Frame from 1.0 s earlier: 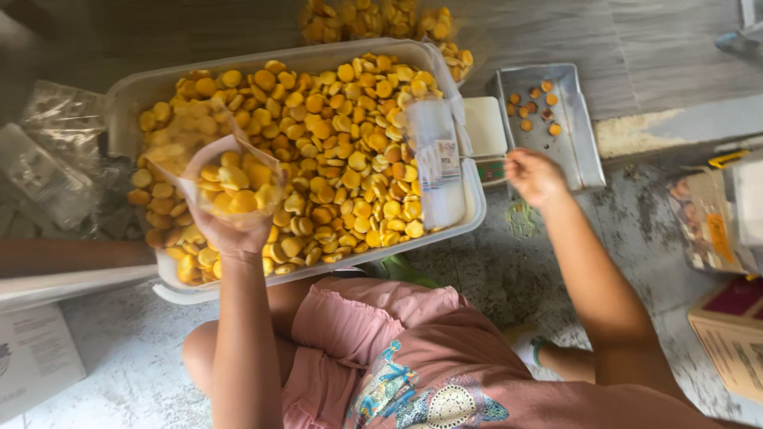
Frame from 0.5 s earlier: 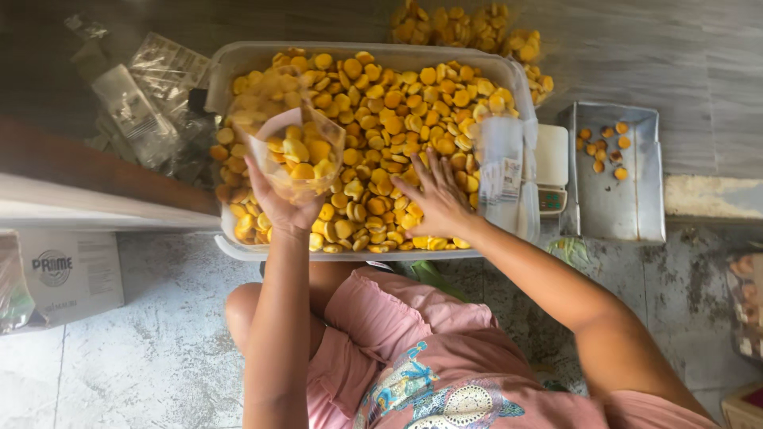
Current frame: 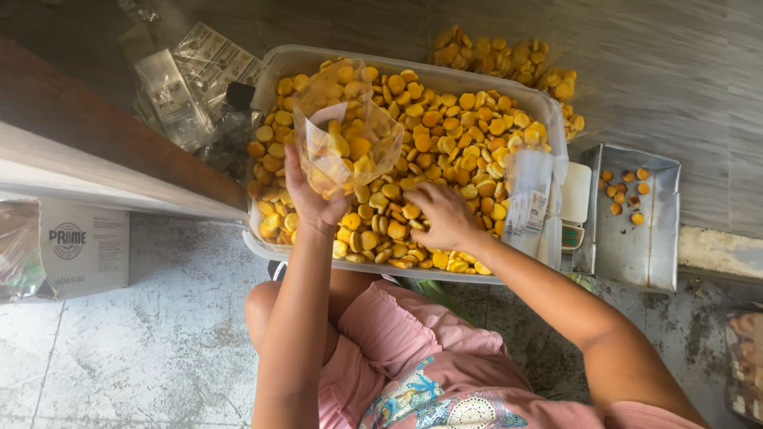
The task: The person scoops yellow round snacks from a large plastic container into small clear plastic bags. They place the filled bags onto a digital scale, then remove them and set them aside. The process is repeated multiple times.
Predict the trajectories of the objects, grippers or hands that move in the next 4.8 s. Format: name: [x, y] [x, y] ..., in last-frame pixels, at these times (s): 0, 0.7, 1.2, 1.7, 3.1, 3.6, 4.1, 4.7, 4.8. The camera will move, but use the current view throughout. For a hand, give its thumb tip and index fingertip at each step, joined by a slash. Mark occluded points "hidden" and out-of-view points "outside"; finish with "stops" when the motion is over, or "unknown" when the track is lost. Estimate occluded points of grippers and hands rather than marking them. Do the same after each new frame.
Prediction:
clear plastic bag of yellow snacks: [342, 141] [324, 140] [305, 138] [297, 140] [361, 152] [373, 166] [378, 161] [343, 152] [343, 152]
handful of yellow round snacks: hidden hidden [424, 173] [424, 137] [449, 130] hidden hidden hidden hidden
left hand: [285, 146]/[325, 127] [266, 151]/[303, 126] [251, 153]/[289, 124] [255, 159]/[292, 126] [298, 148]/[336, 134] [310, 153]/[374, 147] [325, 147]/[367, 137] [289, 152]/[331, 131] [290, 153]/[331, 131]
right hand: [415, 227]/[410, 191] [393, 188]/[399, 175] [414, 171]/[408, 163] [409, 146]/[411, 117] [448, 137]/[429, 115] [404, 189]/[357, 141] [377, 162]/[362, 157] [403, 209]/[384, 175] [401, 214]/[387, 181]

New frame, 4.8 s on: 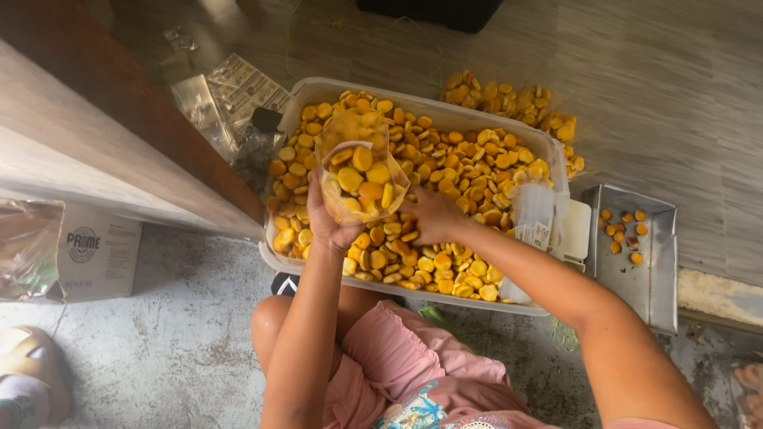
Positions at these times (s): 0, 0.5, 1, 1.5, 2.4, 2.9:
clear plastic bag of yellow snacks: [361, 174] [384, 182] [395, 178] [386, 174] [556, 264] [635, 252]
handful of yellow round snacks: hidden hidden [439, 118] [402, 185] hidden hidden
left hand: [313, 172]/[352, 154] [326, 169]/[368, 159] [342, 170]/[381, 162] [333, 173]/[380, 160] [353, 201]/[375, 181] [445, 267]/[439, 238]
right hand: [409, 238]/[397, 206] [411, 194]/[407, 178] [420, 137]/[422, 108] [419, 205]/[421, 189] [633, 309]/[647, 301] [652, 260]/[653, 263]

